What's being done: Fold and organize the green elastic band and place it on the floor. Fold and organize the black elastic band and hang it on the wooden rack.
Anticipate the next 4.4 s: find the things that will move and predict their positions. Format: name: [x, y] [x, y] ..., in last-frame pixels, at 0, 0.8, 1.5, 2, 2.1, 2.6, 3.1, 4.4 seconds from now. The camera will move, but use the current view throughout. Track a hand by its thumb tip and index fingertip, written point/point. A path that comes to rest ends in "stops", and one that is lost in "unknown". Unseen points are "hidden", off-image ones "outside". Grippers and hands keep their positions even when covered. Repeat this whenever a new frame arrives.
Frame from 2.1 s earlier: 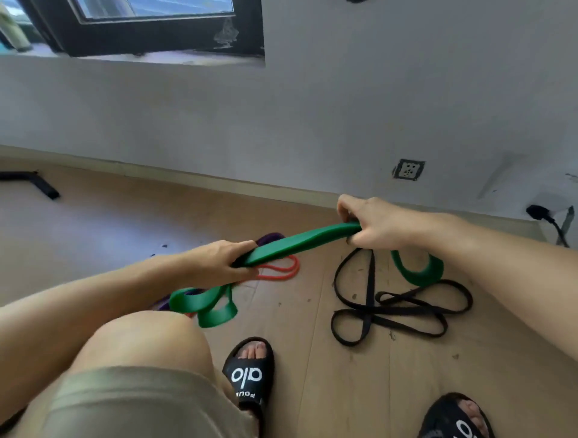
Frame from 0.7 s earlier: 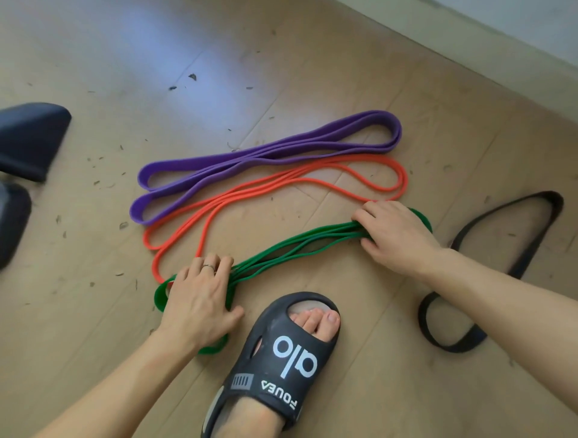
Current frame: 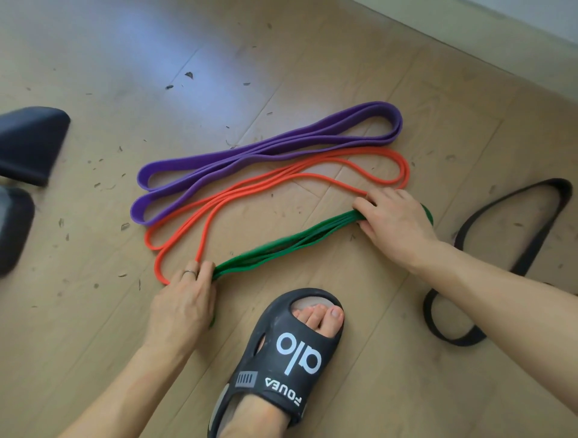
green elastic band: [291, 244] [322, 224] [383, 369] stops
black elastic band: [524, 262] [510, 299] [571, 292] outside outside outside outside outside
left hand: [210, 290]/[203, 282] [315, 241]/[314, 212] outside unknown
right hand: [368, 223]/[366, 211] [453, 243]/[476, 229] outside unknown

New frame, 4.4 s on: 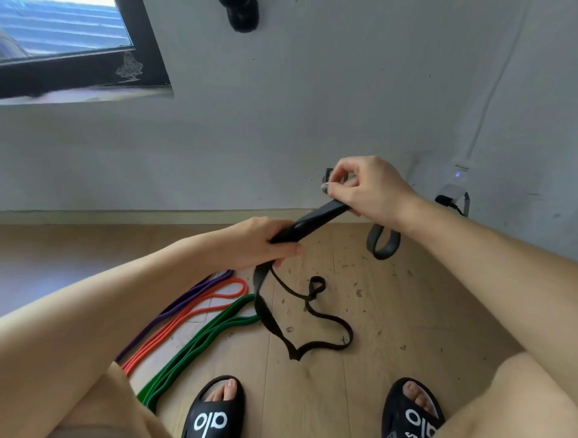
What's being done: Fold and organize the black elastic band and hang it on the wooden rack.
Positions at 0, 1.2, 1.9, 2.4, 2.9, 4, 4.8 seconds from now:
black elastic band: [264, 271] [290, 262] [275, 260] [268, 262] [273, 264] [290, 268] [280, 226]
left hand: [303, 250]/[298, 251] [309, 236]/[299, 225] [301, 217]/[307, 228] [304, 212]/[306, 235] [304, 213]/[306, 234] [324, 235]/[314, 239] [309, 220]/[293, 236]
right hand: [322, 183]/[329, 189] [324, 186]/[337, 198] [332, 181]/[346, 193] [330, 184]/[342, 195] [302, 186]/[309, 216] [290, 183]/[290, 206] [317, 180]/[316, 209]

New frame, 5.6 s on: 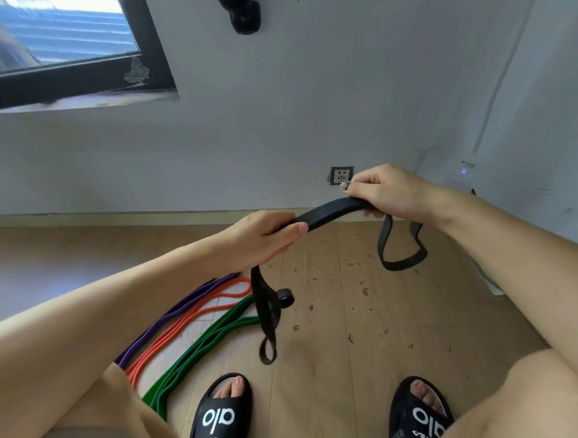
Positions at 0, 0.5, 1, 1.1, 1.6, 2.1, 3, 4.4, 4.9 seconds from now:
black elastic band: [307, 220] [301, 222] [314, 223] [310, 230] [334, 227] [315, 219] [339, 229] [368, 231] [373, 234]
left hand: [308, 224]/[291, 246] [305, 233]/[288, 250] [314, 230]/[311, 236] [314, 238]/[312, 239] [295, 248]/[275, 251] [293, 235]/[279, 248] [280, 253]/[279, 254] [251, 273]/[256, 268] [240, 270]/[241, 257]
right hand: [337, 184]/[351, 210] [309, 181]/[338, 206] [298, 200]/[310, 233] [295, 209]/[315, 236] [324, 208]/[352, 231] [304, 204]/[332, 219] [308, 219]/[331, 235] [331, 212]/[342, 228] [340, 216]/[351, 229]

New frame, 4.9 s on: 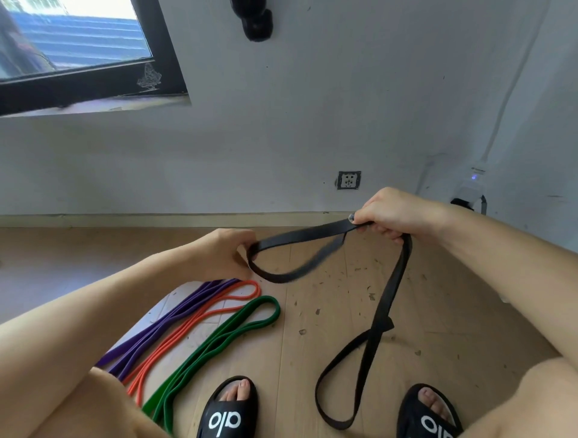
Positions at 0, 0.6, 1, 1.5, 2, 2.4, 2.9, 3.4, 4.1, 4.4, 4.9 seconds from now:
black elastic band: [384, 239] [378, 286] [368, 269] [356, 263] [336, 241] [324, 227] [316, 224] [309, 206] [308, 258] [305, 247] [300, 242]
left hand: [250, 274]/[252, 261] [274, 284]/[287, 251] [315, 255]/[315, 246] [292, 253]/[289, 249] [293, 221]/[293, 223] [288, 288]/[285, 268] [281, 225]/[275, 233] [307, 242]/[310, 222] [321, 237]/[325, 228] [335, 227]/[327, 224] [315, 245]/[313, 238]
right hand: [351, 221]/[362, 234] [322, 238]/[338, 251] [317, 235]/[333, 248] [320, 252]/[315, 252] [328, 261]/[323, 250] [321, 239]/[308, 222] [327, 250]/[319, 229] [308, 218]/[294, 193] [299, 201]/[288, 176] [285, 179]/[287, 165] [318, 155]/[322, 145]

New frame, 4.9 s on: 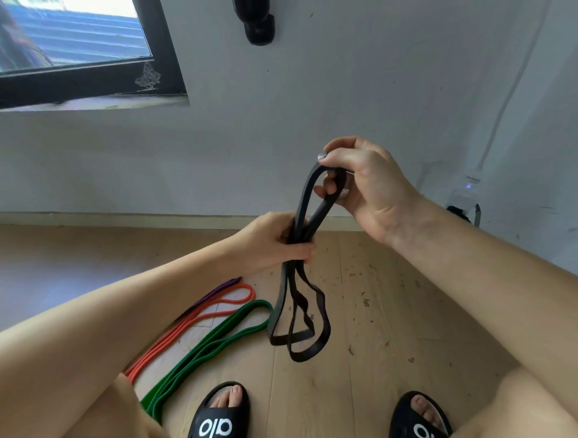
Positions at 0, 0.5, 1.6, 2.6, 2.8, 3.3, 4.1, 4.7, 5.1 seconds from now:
black elastic band: [298, 248] [304, 239] [316, 247] [312, 236] [310, 240] [302, 246] [312, 237] [321, 242] [323, 238]
left hand: [313, 251]/[311, 244] [297, 268]/[292, 257] [319, 273]/[315, 264] [308, 263]/[305, 257] [308, 260]/[306, 256] [314, 260]/[322, 249] [288, 266]/[286, 260] [288, 275]/[287, 269] [289, 273]/[287, 268]
right hand: [318, 162]/[323, 151] [374, 153]/[381, 153] [391, 132]/[402, 133] [391, 146]/[390, 150] [397, 183]/[393, 186] [311, 267]/[283, 223] [342, 240]/[344, 232] [342, 246]/[366, 243] [346, 233]/[365, 235]

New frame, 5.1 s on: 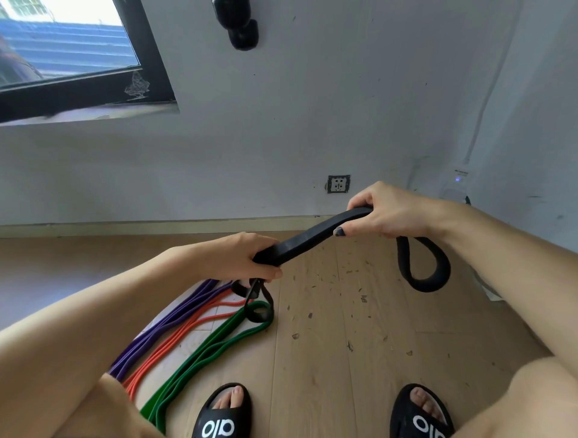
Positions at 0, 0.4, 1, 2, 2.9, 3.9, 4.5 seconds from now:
black elastic band: [312, 237] [313, 229] [312, 155] outside outside outside outside
left hand: [281, 272]/[279, 268] [275, 265]/[276, 257] [276, 181]/[281, 175] outside outside outside outside
right hand: [334, 231]/[352, 232] [335, 218]/[356, 224] [343, 141]/[353, 153] outside outside outside outside

